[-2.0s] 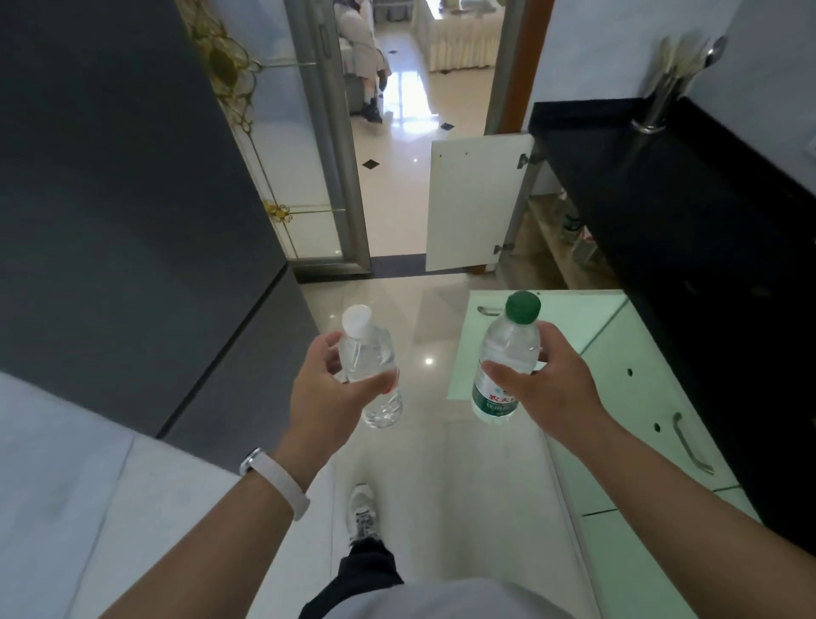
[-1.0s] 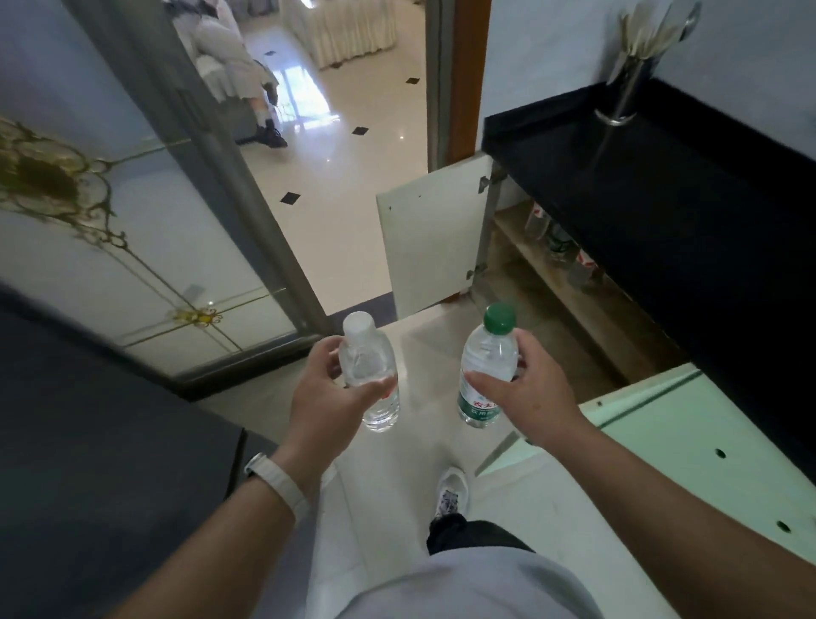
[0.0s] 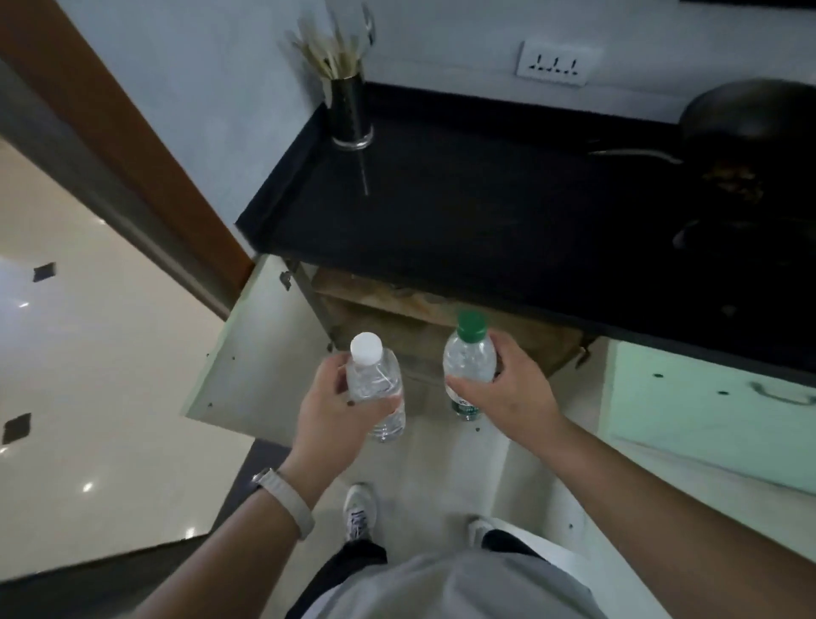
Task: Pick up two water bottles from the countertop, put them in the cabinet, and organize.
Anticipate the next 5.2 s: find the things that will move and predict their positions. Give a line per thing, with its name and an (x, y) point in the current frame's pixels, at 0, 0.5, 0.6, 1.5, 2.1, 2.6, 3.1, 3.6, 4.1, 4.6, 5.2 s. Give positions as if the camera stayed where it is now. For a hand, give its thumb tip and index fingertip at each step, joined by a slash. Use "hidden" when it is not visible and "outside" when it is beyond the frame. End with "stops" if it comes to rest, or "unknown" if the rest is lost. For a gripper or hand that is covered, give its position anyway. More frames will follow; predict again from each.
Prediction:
green-capped water bottle: (469, 366) (428, 363) (441, 368) (536, 377) (516, 372) (509, 369) (533, 343) (542, 322) (545, 318) (563, 295) (562, 291)
red-label water bottle: (376, 387) (343, 342) (357, 342) (461, 339) (472, 342) (474, 351) (496, 321) (505, 302) (510, 297) (525, 280) (528, 281)
left hand: (398, 405)/(367, 364) (370, 367)/(356, 322) (381, 367)/(369, 323) (461, 373)/(462, 330) (470, 368)/(475, 336) (479, 363)/(483, 336) (503, 326)/(507, 302) (514, 305)/(515, 282) (502, 326)/(503, 299) (517, 309)/(516, 282) (520, 308)/(522, 289)
right hand: (448, 380)/(470, 343) (411, 369)/(448, 345) (423, 374)/(461, 354) (510, 381)/(546, 368) (501, 374)/(529, 369) (502, 366)/(519, 365) (527, 336)/(547, 332) (535, 312)/(554, 311) (520, 327)/(545, 324) (536, 308)/(561, 300) (536, 309)/(563, 302)

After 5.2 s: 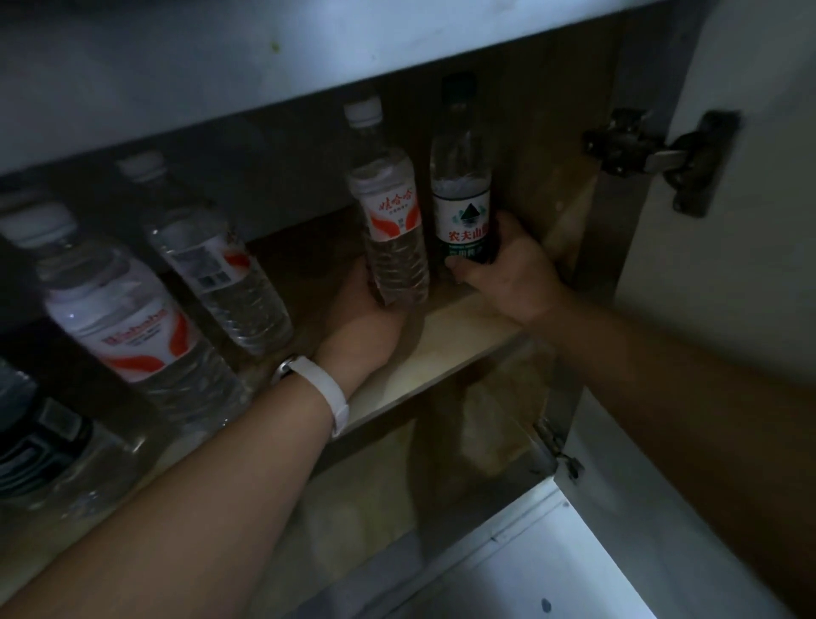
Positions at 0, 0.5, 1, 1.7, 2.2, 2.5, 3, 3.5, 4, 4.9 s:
red-label water bottle: (214, 262) (214, 262) (197, 255) (288, 253) (287, 248) (298, 234) (295, 235) (292, 243) stops
red-label water bottle: (134, 329) (134, 329) (138, 324) (178, 298) (222, 265) (236, 252) (226, 261) stops
red-label water bottle: hidden (42, 313) (42, 313) (42, 313) (42, 313) (42, 313) (42, 313) (42, 313) (90, 305) (123, 299)
dark-label C'estbon water bottle: (41, 434) (41, 434) (41, 434) (41, 434) (41, 434) (41, 434) (41, 434) (41, 434) outside (31, 325)
left hand: (420, 280)/(394, 254) (253, 395)/(201, 367) (216, 382)/(118, 345) (239, 364)/(156, 307) (275, 337)/(211, 286) (280, 323)/(214, 276) (264, 352)/(232, 301) (51, 481)/outside (99, 455)/outside (123, 388)/(18, 345)
right hand: (449, 260)/(477, 218) (340, 324)/(357, 264) (214, 334)/(238, 281) (289, 318)/(326, 261) (288, 312)/(320, 272) (293, 299)/(334, 263) (285, 319)/(326, 260) (181, 392)/(188, 316) (147, 389)/(163, 329) (139, 378)/(183, 325)

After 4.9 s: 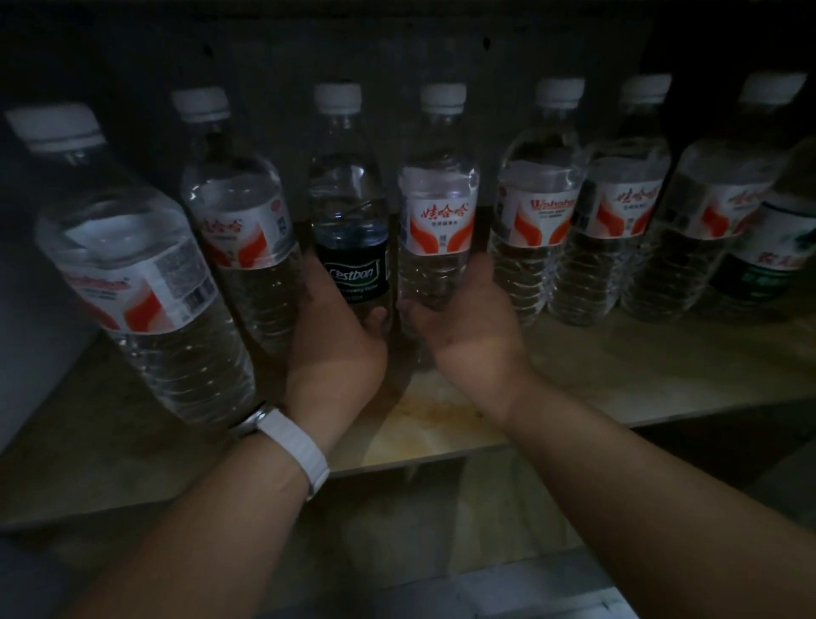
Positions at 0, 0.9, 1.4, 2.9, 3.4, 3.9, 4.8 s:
red-label water bottle: (138, 281) (138, 281) (133, 272) (125, 241) hidden hidden hidden
left hand: (378, 307)/(314, 236) (281, 364)/(258, 343) (237, 353)/(146, 324) (305, 428)/(277, 344) outside/(486, 476) unknown
right hand: (401, 302)/(448, 265) (367, 319)/(395, 263) (225, 328)/(266, 252) (347, 383)/(361, 326) (638, 531)/(599, 438) unknown

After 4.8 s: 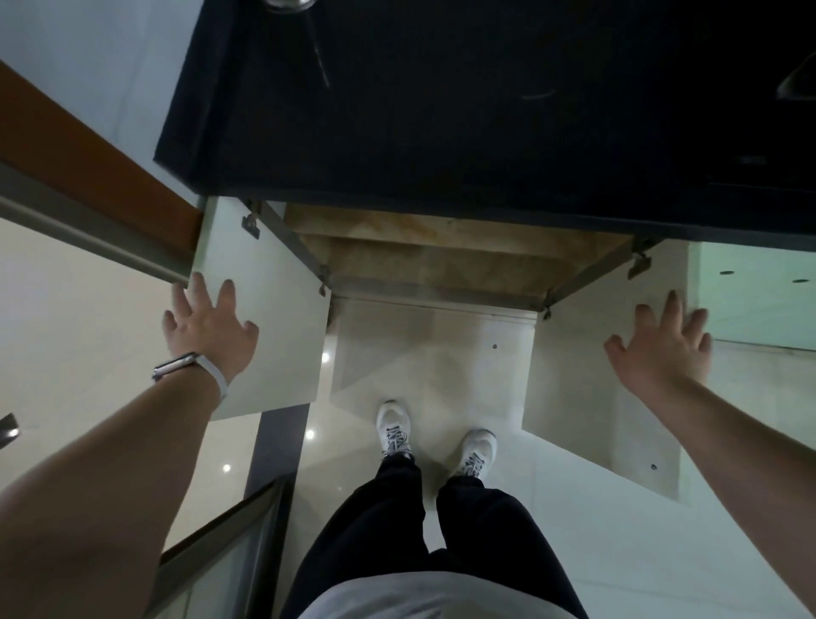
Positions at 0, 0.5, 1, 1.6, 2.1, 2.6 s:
pale green cabinet door: (261, 313) (271, 320) (313, 290) (329, 287) (342, 267) (336, 263)
pale green cabinet door: (612, 370) (584, 363) (540, 312) (529, 268) (533, 224) (554, 219)
left hand: (248, 321)/(225, 285) (260, 336)/(240, 311) (350, 312)/(326, 270) (371, 305)/(362, 235) (393, 242)/(389, 192) (402, 225)/(396, 193)
right hand: (616, 339)/(644, 313) (594, 341)/(618, 318) (508, 331)/(515, 304) (475, 305)/(492, 234) (486, 232)/(485, 185) (492, 224)/(485, 187)

